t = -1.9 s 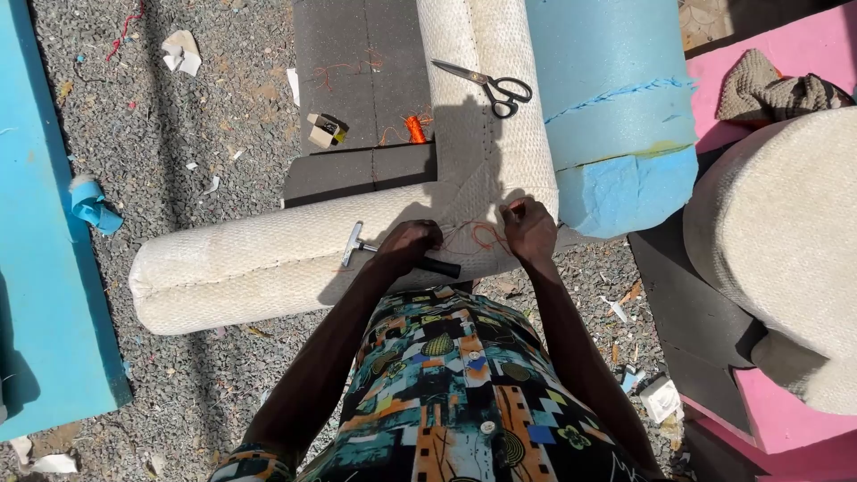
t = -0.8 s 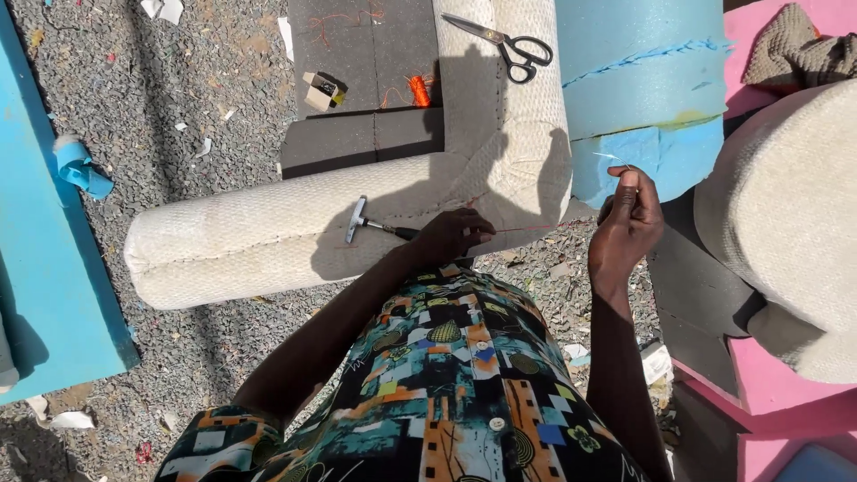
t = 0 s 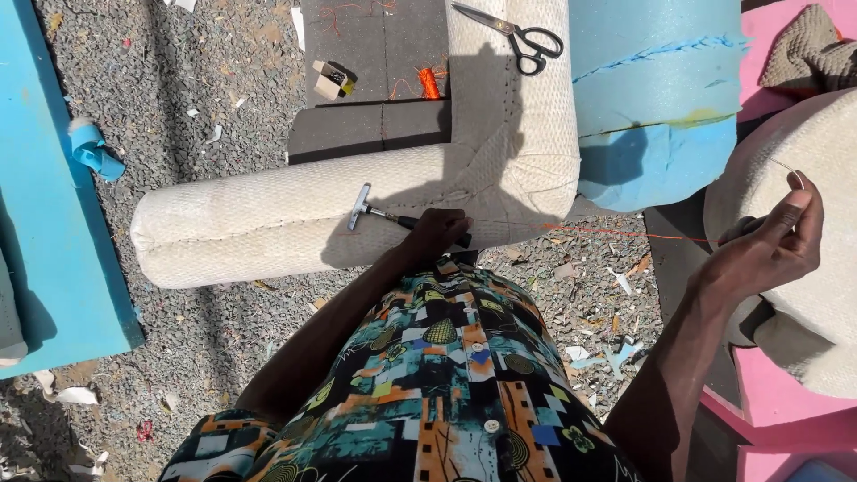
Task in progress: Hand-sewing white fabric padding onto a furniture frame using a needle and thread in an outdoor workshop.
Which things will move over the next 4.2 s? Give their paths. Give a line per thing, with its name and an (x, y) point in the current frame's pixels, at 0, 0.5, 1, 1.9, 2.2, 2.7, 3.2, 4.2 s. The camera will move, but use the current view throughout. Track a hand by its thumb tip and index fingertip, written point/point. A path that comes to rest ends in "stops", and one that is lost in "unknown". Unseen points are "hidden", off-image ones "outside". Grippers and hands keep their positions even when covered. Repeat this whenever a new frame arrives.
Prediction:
curved sewing needle: (790, 171) (486, 187) (482, 188) (483, 195) (486, 199) (490, 207) (480, 204) (445, 195)
length of orange thread: (609, 233) (476, 221) (475, 222) (479, 227) (476, 227) (478, 229) (485, 225) (468, 201)
left hand: (470, 221)/(450, 234) (465, 222)/(447, 237) (467, 222)/(447, 241) (467, 225)/(455, 244) (461, 225)/(446, 243) (462, 224)/(444, 242) (486, 243)/(467, 255) (437, 211)/(441, 196)
right hand: (808, 196)/(780, 179) (496, 187)/(494, 188) (492, 187)/(488, 188) (494, 191)/(485, 190) (499, 195)/(487, 199) (499, 207)/(499, 207) (493, 214)/(496, 206) (490, 183)/(499, 174)

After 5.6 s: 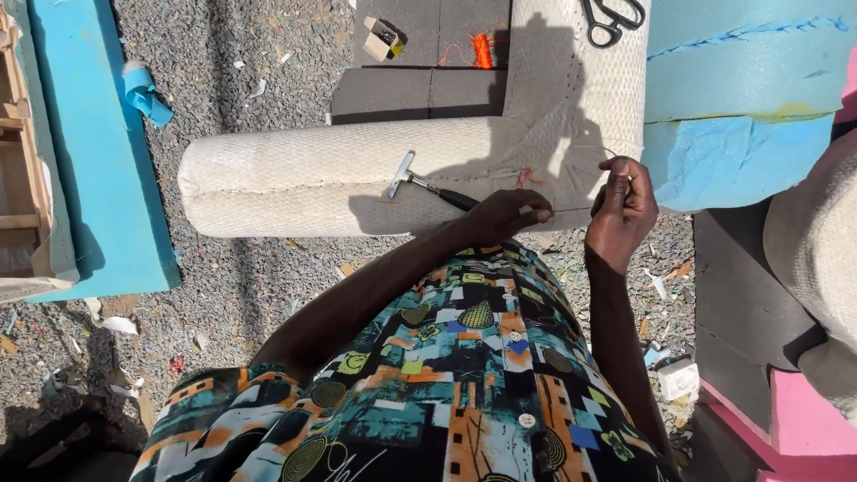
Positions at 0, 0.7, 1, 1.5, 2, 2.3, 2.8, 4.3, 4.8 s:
curved sewing needle: (603, 149) (747, 126) (846, 110) (531, 167) (523, 170) (521, 172) (525, 171) (517, 178) (512, 180)
length of orange thread: (562, 210) (625, 198) (611, 199) (596, 153) stops
left hand: (549, 211)/(554, 210) (502, 198)/(470, 209) (499, 198)/(471, 208) (515, 223)/(484, 231) (499, 206)/(477, 220) (497, 207)/(476, 221) (494, 204)/(473, 221) (490, 177)/(476, 197) (494, 181)/(472, 186)
right hand: (624, 164)/(601, 166) (846, 158)/(811, 177) outside/(828, 147) (547, 170)/(536, 171) (536, 172)/(529, 169) (535, 173)/(527, 171) (540, 172)/(531, 172) (539, 178)/(527, 176) (529, 185)/(520, 186)

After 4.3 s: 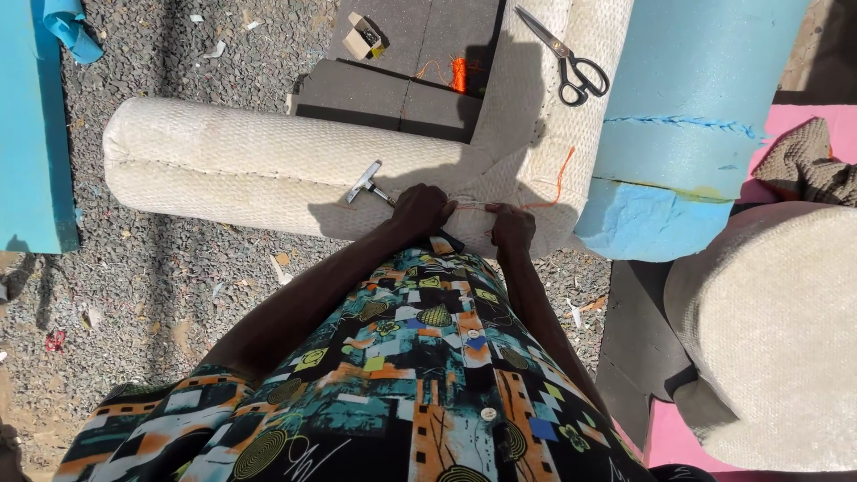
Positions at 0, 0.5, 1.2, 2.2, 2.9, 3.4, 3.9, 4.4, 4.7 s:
length of orange thread: (554, 199) (552, 199) (555, 189) (552, 182) (555, 184) (559, 175) (559, 174) (555, 165) (560, 167)
left hand: (457, 201)/(439, 217) (459, 204)/(436, 204) (458, 203)/(440, 207) (463, 211)/(430, 200) (463, 209)/(429, 198) (464, 205)/(426, 200) (451, 212)/(422, 194) (455, 239)/(442, 233) (488, 263)/(478, 256)
right hand: (499, 209)/(489, 205) (491, 215)/(482, 214) (495, 206)/(492, 221) (488, 210)/(487, 220) (492, 213)/(492, 228) (493, 222)/(502, 225) (483, 220)/(487, 226) (500, 216)/(489, 210) (501, 199)/(509, 210)

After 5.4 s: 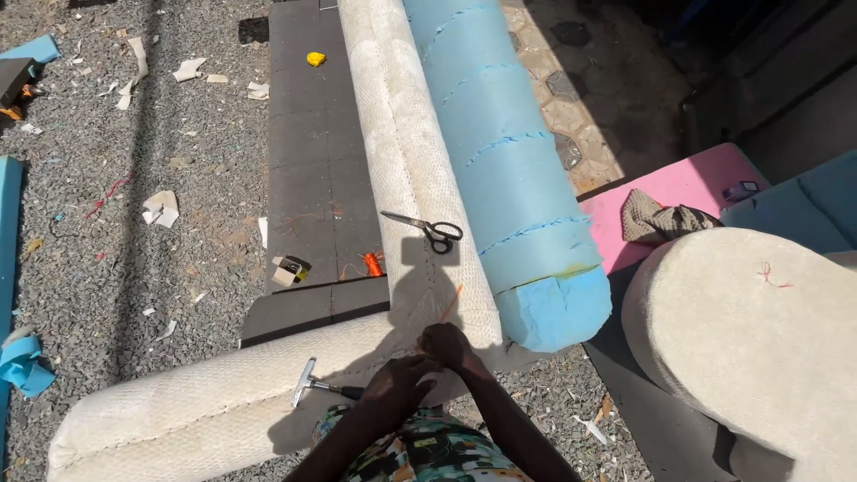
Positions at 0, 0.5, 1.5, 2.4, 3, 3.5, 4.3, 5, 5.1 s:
curved sewing needle: hidden (362, 347) (364, 383) (640, 362) (582, 337) (406, 341) (415, 352) (417, 358) (405, 358)
length of orange thread: (451, 304) (448, 305) (428, 320) (538, 412) (475, 377) (408, 302) (414, 306) (415, 312) (413, 313)
left hand: (434, 381)/(442, 369) (358, 346)/(358, 344) (358, 377)/(359, 384) (430, 394)/(404, 405) (409, 385)/(385, 403) (402, 390)/(383, 409) stops
right hand: (422, 341)/(431, 350) (414, 347)/(421, 344) (381, 386)/(376, 366) (657, 386)/(635, 396) (598, 361)/(585, 351) (415, 338)/(412, 340) (424, 347)/(418, 349) (424, 353)/(422, 355) (411, 352)/(411, 355)

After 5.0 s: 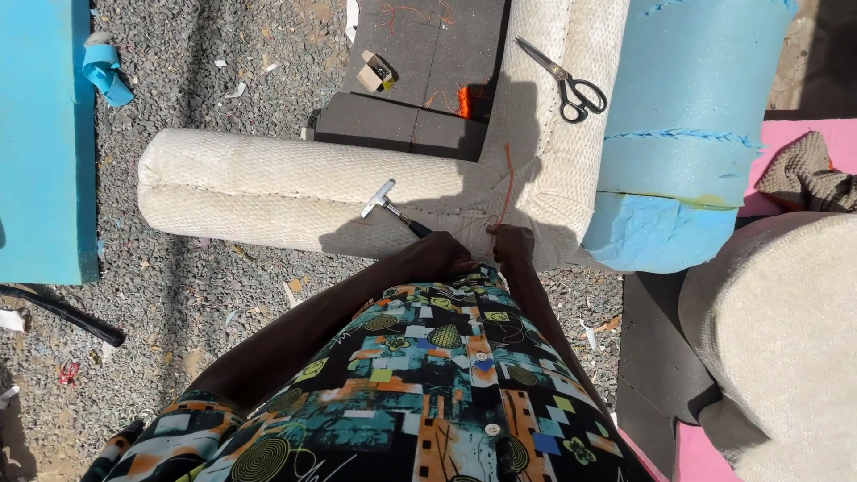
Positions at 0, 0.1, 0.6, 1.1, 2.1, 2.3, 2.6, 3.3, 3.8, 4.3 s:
curved sewing needle: (485, 228) (475, 224) (460, 217) (442, 208) (492, 190) (560, 212) (688, 259) (585, 222) (490, 218) (485, 215)
length of orange thread: (510, 185) (509, 185) (505, 181) (505, 179) (481, 202) (509, 236) (543, 265) (530, 214) (479, 190) (477, 189)
left hand: (476, 262)/(451, 272) (477, 263)/(453, 274) (500, 288)/(481, 281) (432, 212)/(439, 205) (480, 168)/(483, 181) (529, 197)/(535, 201) (485, 247)/(477, 254) (455, 237)/(433, 244) (455, 213)/(428, 223) (455, 210)/(430, 227)
right hand: (495, 227)/(490, 227) (484, 220)/(481, 223) (468, 234)/(488, 234) (481, 217)/(496, 212) (500, 201)/(496, 208) (572, 216)/(559, 208) (684, 275)/(648, 270) (601, 246)/(582, 239) (507, 227)/(498, 221) (500, 222)/(490, 219)

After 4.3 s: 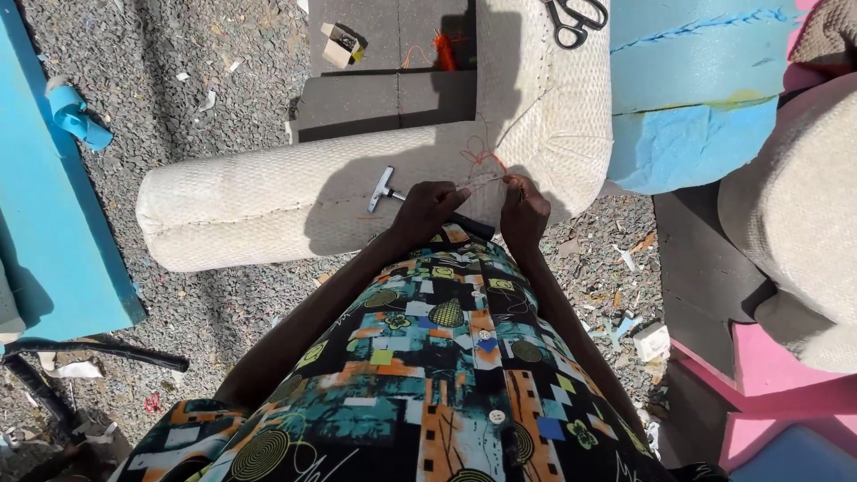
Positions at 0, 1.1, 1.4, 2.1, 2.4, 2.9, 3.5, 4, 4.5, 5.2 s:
curved sewing needle: (498, 178) (499, 182) (499, 180) (496, 184) (490, 184) (496, 195) (479, 185) (469, 184) (459, 182) hidden
length of orange thread: (483, 153) (439, 185) (438, 185) (438, 185) (439, 184) (439, 185) (449, 184) (544, 176) (544, 173) (553, 169)
left hand: (466, 186)/(445, 210) (426, 223)/(400, 241) (426, 222)/(400, 240) (424, 219)/(399, 238) (426, 220)/(400, 239) (427, 220)/(400, 240) (473, 229)/(452, 248) (575, 160)/(596, 107) (448, 192)/(453, 183) (472, 193)/(475, 191)
right hand: (516, 182)/(505, 181) (515, 183)/(503, 182) (516, 184)/(505, 182) (510, 183)/(500, 181) (507, 182)/(499, 182) (506, 186)/(499, 196) (485, 185)/(485, 200) (574, 181)/(583, 175) (507, 202)/(512, 195) (512, 173)/(512, 183)

